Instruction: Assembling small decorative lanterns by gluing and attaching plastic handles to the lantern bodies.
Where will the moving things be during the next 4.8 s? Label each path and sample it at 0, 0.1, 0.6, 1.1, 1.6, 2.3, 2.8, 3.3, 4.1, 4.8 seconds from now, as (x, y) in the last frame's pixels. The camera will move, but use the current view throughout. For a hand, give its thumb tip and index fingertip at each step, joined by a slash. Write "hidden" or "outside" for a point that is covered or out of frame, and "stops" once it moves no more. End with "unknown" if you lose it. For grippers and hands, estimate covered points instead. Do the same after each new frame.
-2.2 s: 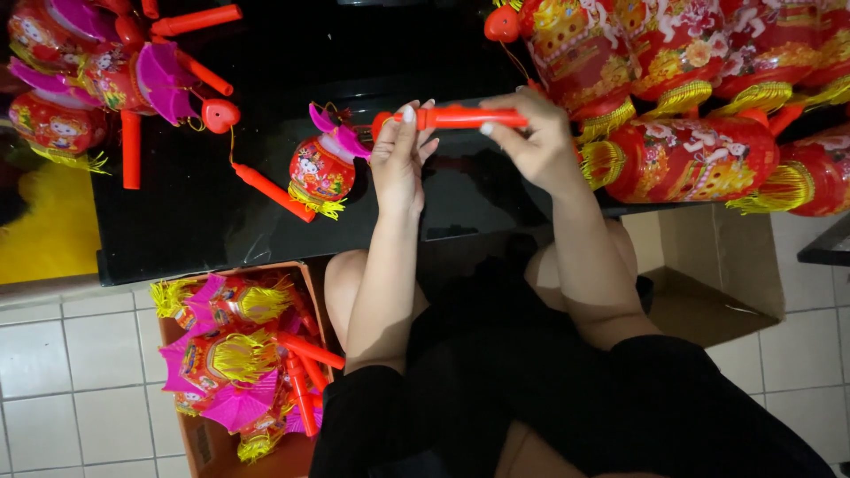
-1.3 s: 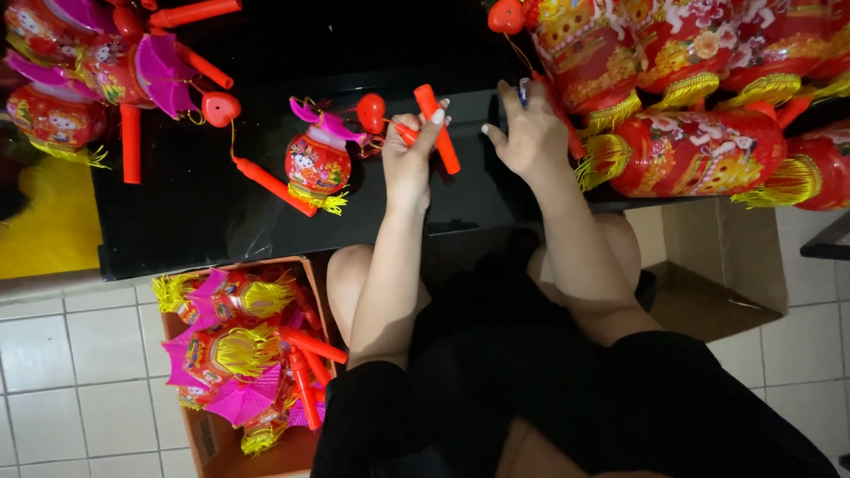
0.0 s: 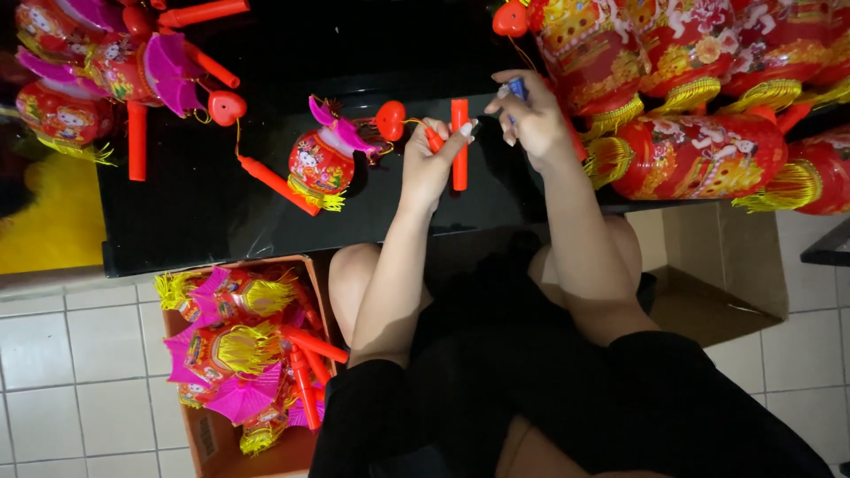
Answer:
red plastic lantern handle tube: (460, 143) (463, 146) (476, 159) (474, 153) stops
blue and white battery: (511, 119) (513, 120) (506, 104) (493, 111) (482, 109) hidden hidden hidden hidden hidden
blue and white battery: (517, 88) (517, 88) (530, 83) (522, 90) (518, 97) (512, 105) (518, 104) (508, 105) stops
left hand: (466, 129)/(444, 140) (470, 132)/(449, 142) (490, 148)/(463, 154) (488, 147)/(458, 150) (481, 143)/(453, 148) (478, 140)/(451, 148) (481, 143)/(452, 151) (483, 147)/(452, 153) stops
right hand: (499, 98)/(494, 81) (504, 92)/(495, 84) (513, 81)/(515, 81) (502, 90)/(506, 92) (502, 94)/(487, 84) (513, 90)/(505, 77) (498, 102)/(495, 100) (501, 108)/(501, 91) (504, 94)/(503, 80) (503, 93)/(500, 77)

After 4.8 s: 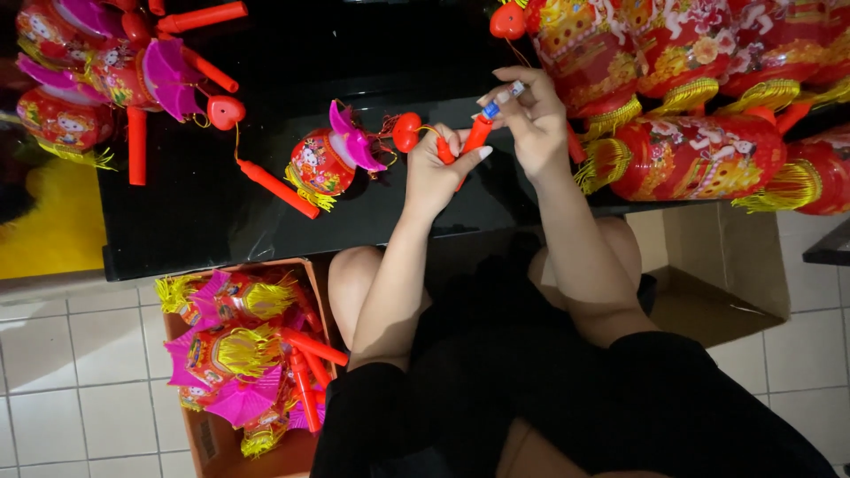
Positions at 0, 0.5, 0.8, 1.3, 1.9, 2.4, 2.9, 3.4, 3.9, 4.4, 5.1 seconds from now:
red plastic lantern handle tube: (471, 149) (463, 149) (444, 132) (460, 147) (455, 150) (453, 141) (458, 137) (458, 137) (460, 135) (466, 132) (473, 154)
blue and white battery: (502, 101) (470, 108) (429, 91) hidden hidden hidden hidden hidden hidden hidden hidden
left hand: (485, 150)/(451, 155) (471, 141)/(445, 151) (443, 123)/(423, 142) (409, 112)/(417, 121) (393, 108)/(415, 94) (418, 110)/(419, 94) (430, 115)/(430, 93) (440, 118)/(431, 96) (445, 120)/(438, 94) (444, 116)/(433, 93) (448, 123)/(446, 96)
right hand: (499, 94)/(496, 78) (466, 128)/(461, 91) (443, 146)/(444, 99) (463, 157)/(459, 138) (453, 158)/(451, 140) (457, 152)/(452, 136) (454, 151)/(463, 130) (456, 154)/(460, 136) (459, 147)/(459, 137) (461, 140)/(468, 122) (465, 141)/(452, 143)

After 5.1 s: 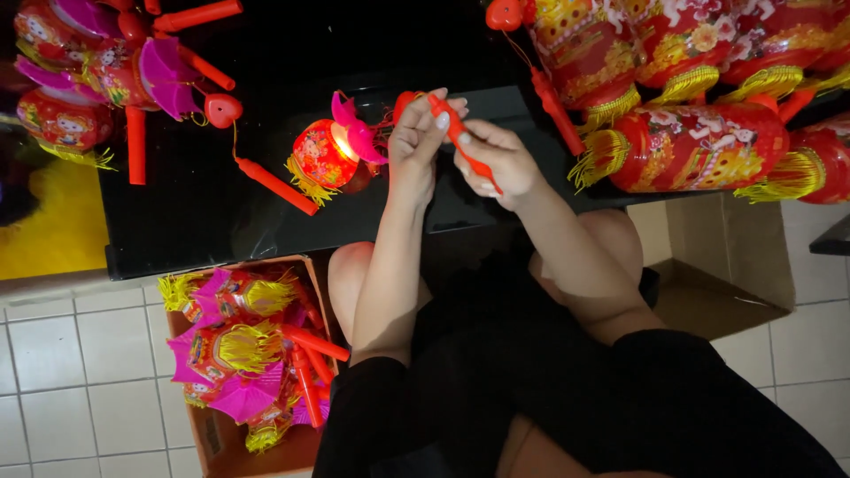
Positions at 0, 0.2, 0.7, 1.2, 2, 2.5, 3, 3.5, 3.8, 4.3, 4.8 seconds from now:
small red lantern with pink roof and yellow tassel: (328, 153) (328, 153) (383, 134) (419, 134) (461, 135) (461, 137) (459, 135) (460, 140) (463, 142) (480, 180) (475, 203)
red plastic lantern handle tube: (470, 149) (470, 149) (497, 126) (511, 116) (512, 117) (509, 122) (507, 120) (511, 131) (507, 133) (539, 145) (527, 176)
left hand: (444, 118)/(443, 91) (448, 124)/(445, 94) (405, 147)/(358, 97) (430, 122)/(397, 117) (441, 143)/(449, 123) (439, 143)/(447, 122) (439, 142)/(445, 121) (448, 148)/(451, 125) (459, 159)/(454, 127) (472, 221)/(450, 144) (458, 229)/(479, 223)
right hand: (463, 136)/(450, 138) (467, 131)/(450, 136) (495, 108)/(467, 106) (510, 100)/(485, 106) (519, 89)/(488, 101) (515, 97)/(485, 104) (510, 102)/(489, 97) (501, 99)/(489, 105) (498, 117)/(492, 122) (520, 172)/(527, 161) (550, 235)/(518, 202)

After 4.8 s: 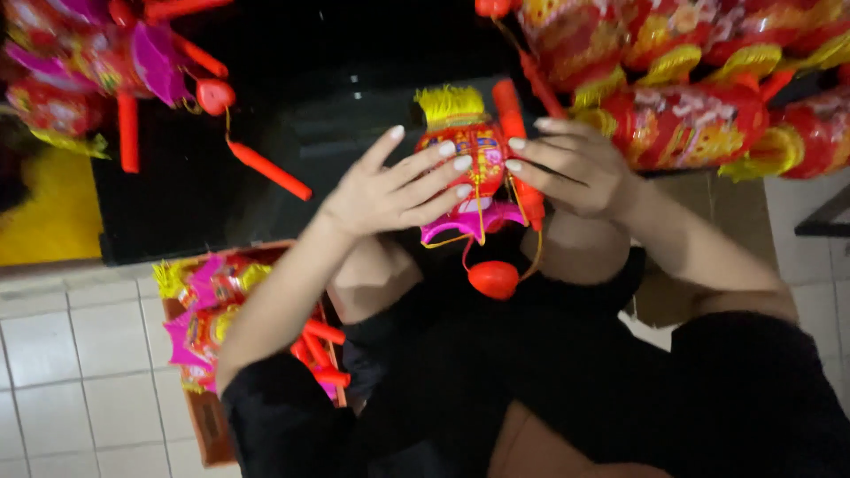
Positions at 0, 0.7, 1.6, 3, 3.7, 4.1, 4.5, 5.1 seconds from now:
small red lantern with pink roof and yellow tassel: (465, 166) (463, 175) (384, 126) (369, 137) stops
red plastic lantern handle tube: (515, 143) (529, 131) (506, 118) (491, 122) (492, 115) stops
left hand: (449, 197)/(469, 188) (458, 200)/(447, 146) (410, 123)/(393, 108) (466, 103)/(469, 94) (465, 103)/(467, 90) (467, 100)/(471, 88) (465, 97)/(469, 88) (462, 93)/(465, 90)
right hand: (539, 201)/(508, 170) (516, 158)/(513, 143) (505, 102)/(478, 107) (517, 121)/(517, 149) (521, 117)/(516, 136) (527, 110)/(522, 134) (523, 111)/(522, 124) (518, 114)/(520, 113)

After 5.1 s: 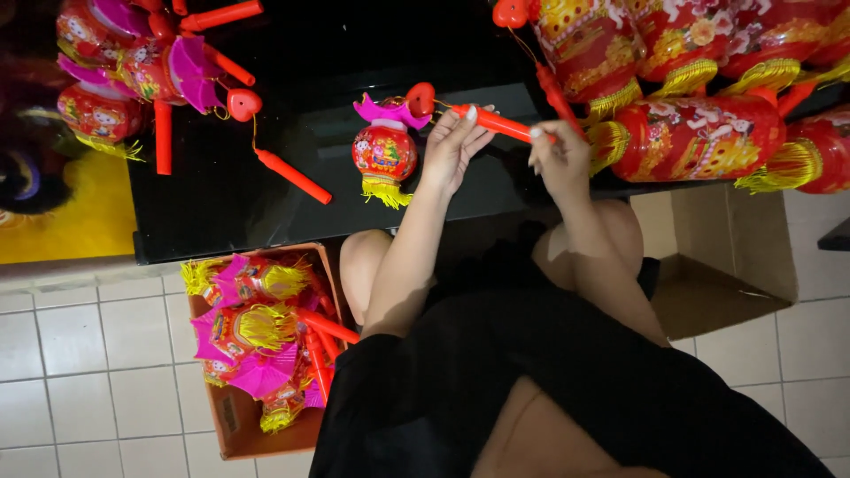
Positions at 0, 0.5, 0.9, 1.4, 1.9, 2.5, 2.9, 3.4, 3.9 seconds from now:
red plastic lantern handle tube: (506, 126) (511, 131) (514, 134) (476, 167) (463, 145) (486, 115) (549, 99) (500, 122) (496, 118)
blue and white battery: hidden hidden hidden (463, 134) (469, 136) (476, 138) (481, 140) (482, 126) hidden
left hand: (474, 111)/(478, 107) (473, 109)/(480, 104) (476, 112)/(482, 105) (452, 102)/(471, 113) (462, 108)/(477, 116) (481, 110)/(493, 121) (483, 108)/(488, 124) (476, 104)/(482, 119) (473, 94)/(483, 109)
right hand: (528, 131)/(531, 131) (520, 140)/(527, 127) (525, 138)/(527, 136) (474, 175)/(468, 169) (457, 144)/(459, 135) (485, 100)/(481, 87) (540, 84)/(540, 81) (479, 137)/(485, 115) (478, 131)/(486, 120)

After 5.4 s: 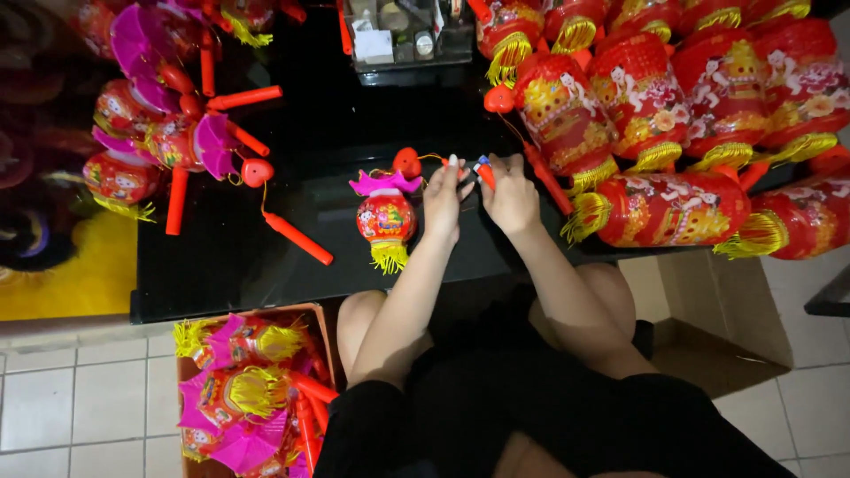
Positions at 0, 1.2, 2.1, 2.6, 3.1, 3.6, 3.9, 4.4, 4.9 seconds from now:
red plastic lantern handle tube: (487, 177) (472, 187) (471, 183) (467, 181) (472, 184) (472, 184) (479, 188) stops
left hand: (452, 158)/(460, 163) (441, 155)/(441, 158) (451, 158)/(448, 156) (447, 157)/(443, 151) (455, 159)/(447, 150) (457, 160)/(451, 154) (461, 163)/(457, 160) stops
right hand: (482, 181)/(491, 158) (472, 193)/(475, 185) (472, 196)/(479, 186) (475, 191)/(472, 191) (473, 193)/(480, 187) (471, 187)/(474, 188) (473, 194)/(482, 179) stops

